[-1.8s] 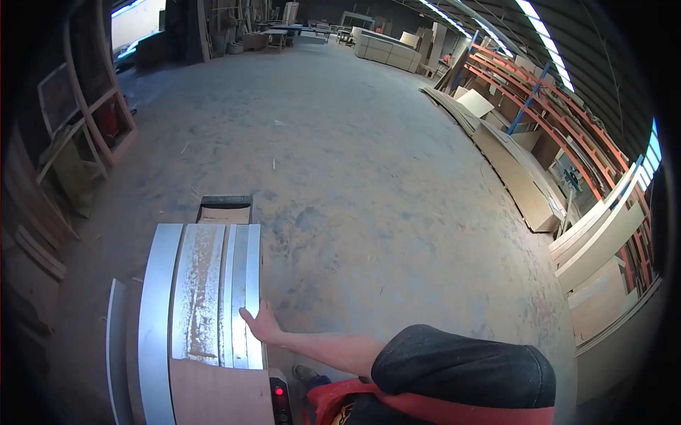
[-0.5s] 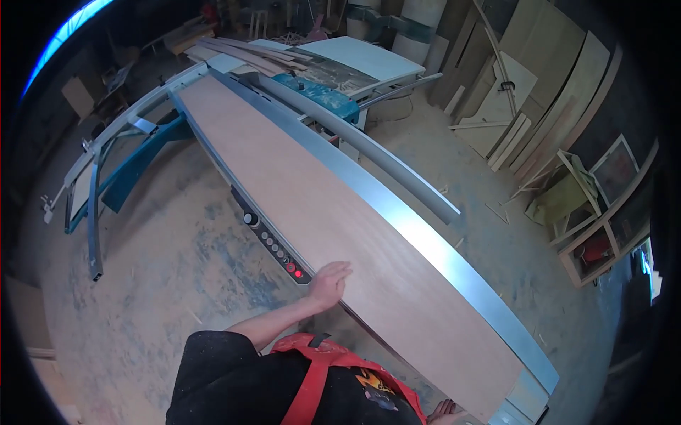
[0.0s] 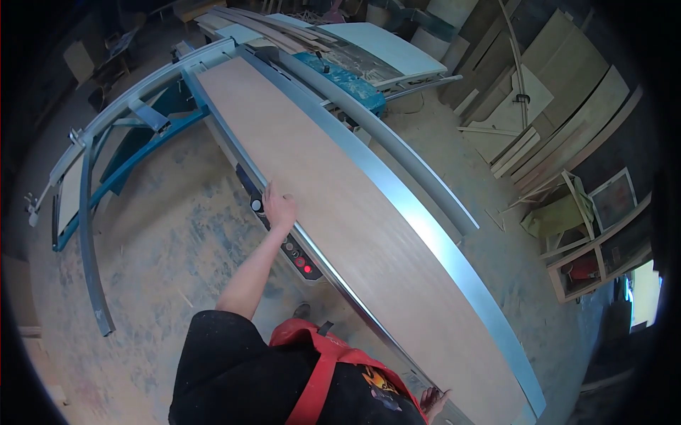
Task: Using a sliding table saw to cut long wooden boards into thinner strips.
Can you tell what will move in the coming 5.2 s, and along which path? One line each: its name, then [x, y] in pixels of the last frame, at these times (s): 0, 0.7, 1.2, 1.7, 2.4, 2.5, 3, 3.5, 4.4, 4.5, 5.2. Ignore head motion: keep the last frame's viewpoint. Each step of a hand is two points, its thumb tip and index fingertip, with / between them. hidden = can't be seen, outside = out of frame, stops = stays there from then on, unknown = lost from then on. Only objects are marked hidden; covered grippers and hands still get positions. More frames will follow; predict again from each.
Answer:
long wide plywood board: [346, 225] [364, 228] [396, 262] [393, 251] [416, 222] [413, 216] [400, 198] [382, 193] [365, 169] [357, 163] [317, 120]
aluminium sliding saw table: [356, 223] [369, 227] [400, 260] [391, 258] [391, 258] [391, 258] [391, 258] [391, 258] [333, 205] [327, 201] [284, 157]
left hand: [284, 196]/[274, 179] [284, 188]/[269, 179] [337, 235]/[321, 222] [357, 236]/[352, 216] [363, 196]/[358, 184] [361, 190]/[357, 179] [357, 182]/[353, 172] [332, 159]/[328, 150] [307, 132]/[302, 126] [300, 127]/[296, 121] [301, 134]/[301, 127]
right hand: [452, 390]/[438, 387] [464, 383]/[451, 386] [485, 404]/[474, 405] [482, 400]/[476, 406] [489, 360]/[489, 367] [499, 343]/[498, 352] [500, 276]/[504, 287] [482, 262]/[489, 275] [409, 265]/[416, 244] [401, 258]/[408, 237] [342, 199]/[349, 179]

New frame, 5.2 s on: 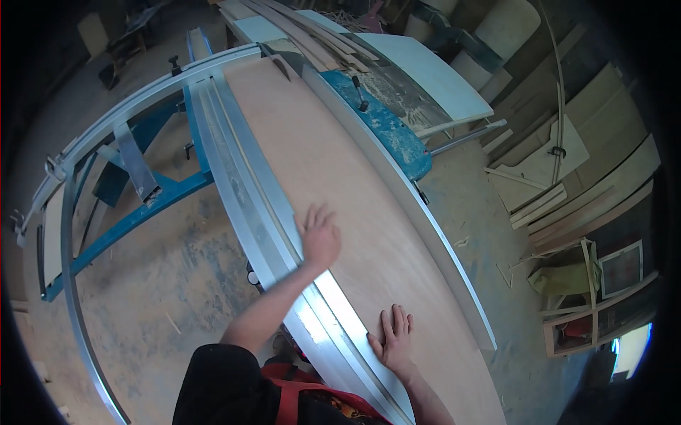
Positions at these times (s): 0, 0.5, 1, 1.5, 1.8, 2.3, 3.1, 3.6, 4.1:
long wide plywood board: [360, 212] [338, 187] [324, 159] [328, 170] [341, 192] [369, 214] [339, 217] [366, 221] [317, 199]
aluminium sliding saw table: [303, 260] [283, 241] [274, 217] [280, 221] [297, 242] [318, 264] [299, 269] [339, 279] [288, 272]
left hand: [332, 227]/[333, 215] [352, 253]/[352, 238] [330, 208]/[328, 194] [302, 169]/[299, 159] [307, 192]/[307, 182] [348, 234]/[349, 224] [303, 184]/[301, 175] [317, 189]/[318, 180] [291, 203]/[291, 188]
right hand: [370, 338]/[385, 314] [348, 310]/[362, 286] [388, 384]/[405, 358] [374, 353]/[383, 332] [366, 325]/[373, 304] [355, 301]/[366, 279] [372, 364]/[380, 346] [368, 297]/[374, 280] [325, 293]/[331, 278]

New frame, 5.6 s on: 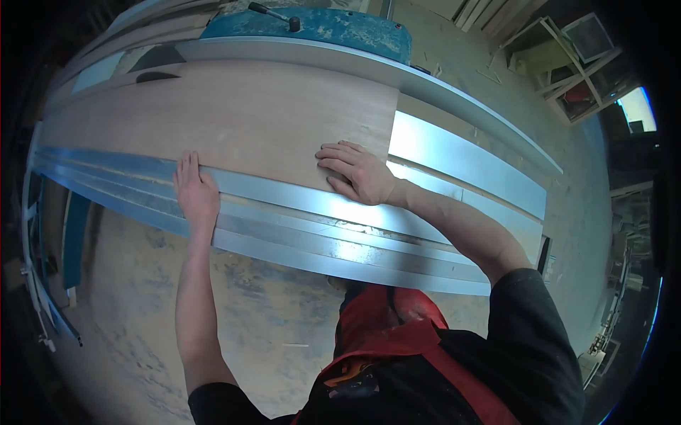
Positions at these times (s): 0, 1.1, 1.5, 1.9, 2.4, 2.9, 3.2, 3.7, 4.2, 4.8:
long wide plywood board: [202, 122] [231, 138] [195, 139] [178, 133] [161, 126] [153, 126] [149, 128] [150, 133] [154, 128] [158, 124]
thin plywood strip: hidden [243, 102] [207, 103] stops
aluminium sliding saw table: [255, 202] [298, 192] [258, 187] [252, 169] [259, 161] [251, 165] [246, 167] [246, 167] [249, 164] [243, 159]
left hand: [199, 170]/[194, 151] [218, 167]/[215, 156] [180, 165]/[177, 156] [164, 164]/[162, 155] [199, 170]/[193, 160] [192, 171]/[188, 163] [186, 172]/[181, 164] [185, 174]/[180, 167] [190, 169]/[185, 163] [197, 172]/[194, 167]
right hand: [334, 181]/[323, 163] [293, 174]/[290, 166] [246, 164]/[243, 158] [235, 168]/[235, 164] [303, 194]/[303, 190] [275, 201]/[272, 202] [268, 202]/[263, 206] [271, 196]/[264, 202] [271, 204]/[270, 201] [348, 157]/[347, 159]

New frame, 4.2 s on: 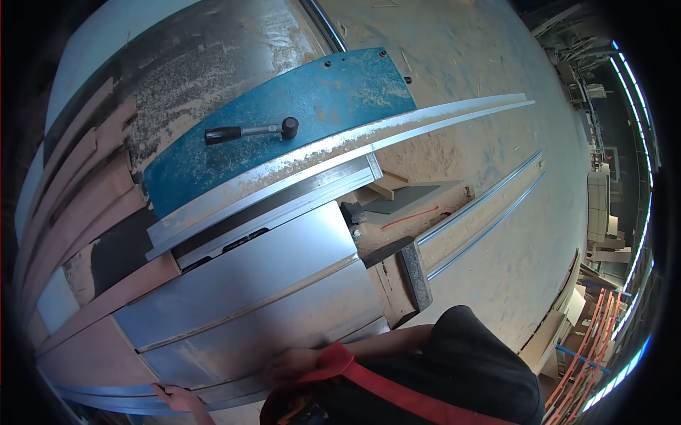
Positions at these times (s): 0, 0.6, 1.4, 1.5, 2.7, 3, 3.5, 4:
aluminium sliding saw table: [202, 338] [189, 325] [174, 356] stops
teal rip fence with aluminium rail: [285, 130] [285, 130] [313, 118] [305, 118] [313, 127] [316, 127] [322, 124] [318, 128]
left hand: [164, 390]/[152, 383] [173, 390]/[163, 384] [305, 67]/[294, 54] [295, 71]/[283, 61] [295, 64]/[280, 68] [293, 64]/[280, 74] [300, 63]/[288, 73] [294, 65]/[284, 76]
right hand: [281, 382]/[274, 377] [334, 298]/[331, 293] [434, 82]/[431, 76] [420, 81]/[418, 70] [392, 75]/[392, 71] [366, 9]/[372, 25] outside/[367, 8] outside/[354, 3]

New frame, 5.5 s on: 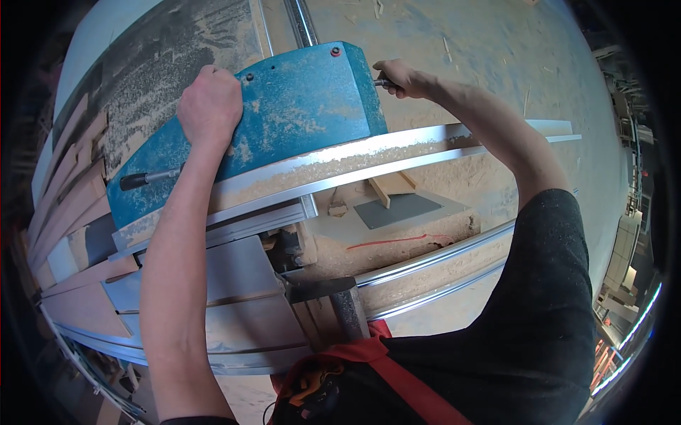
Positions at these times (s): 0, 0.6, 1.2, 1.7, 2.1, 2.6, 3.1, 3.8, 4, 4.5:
thin plywood strip: [83, 277] [83, 277] [83, 277] [83, 277] [83, 277] [83, 277] [57, 282] [49, 290] [44, 288] [31, 275]
teal rip fence with aluminium rail: [266, 127] [250, 125] [216, 154] stops
left hand: [218, 74]/[217, 76] [234, 62]/[231, 72] [369, 209]/[375, 178] [242, 385]/[244, 382] [175, 377]/[173, 373] [148, 367]/[145, 361] [96, 341]/[94, 337] [49, 288]/[50, 282] [43, 286]/[43, 281] [47, 287]/[44, 282]
right hand: [375, 66]/[381, 83] [390, 56]/[398, 73] [418, 310]/[417, 310] [289, 383]/[296, 380] [199, 407]/[203, 399] [138, 381]/[140, 375] [74, 285]/[68, 275] [63, 307]/[52, 297] [68, 311]/[57, 295] [54, 302]/[42, 292]

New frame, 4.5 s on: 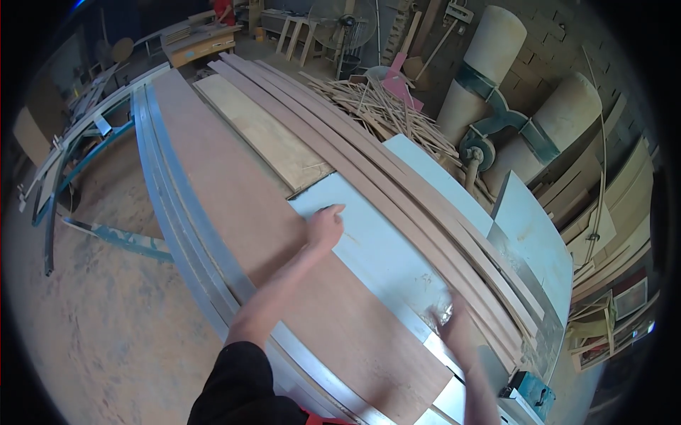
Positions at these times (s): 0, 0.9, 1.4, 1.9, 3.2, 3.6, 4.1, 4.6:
long wide plywood board: [264, 232] [272, 284] [365, 380] [374, 396] [449, 419] outside outside outside
aluminium sliding saw table: [261, 303] [261, 303] [423, 418] outside outside outside outside outside
left hand: [336, 218]/[341, 210] [319, 302]/[325, 300] [368, 389]/[380, 391] [371, 395]/[391, 398] outside outside unknown
right hand: [429, 314]/[447, 291] outside outside outside outside outside outside outside

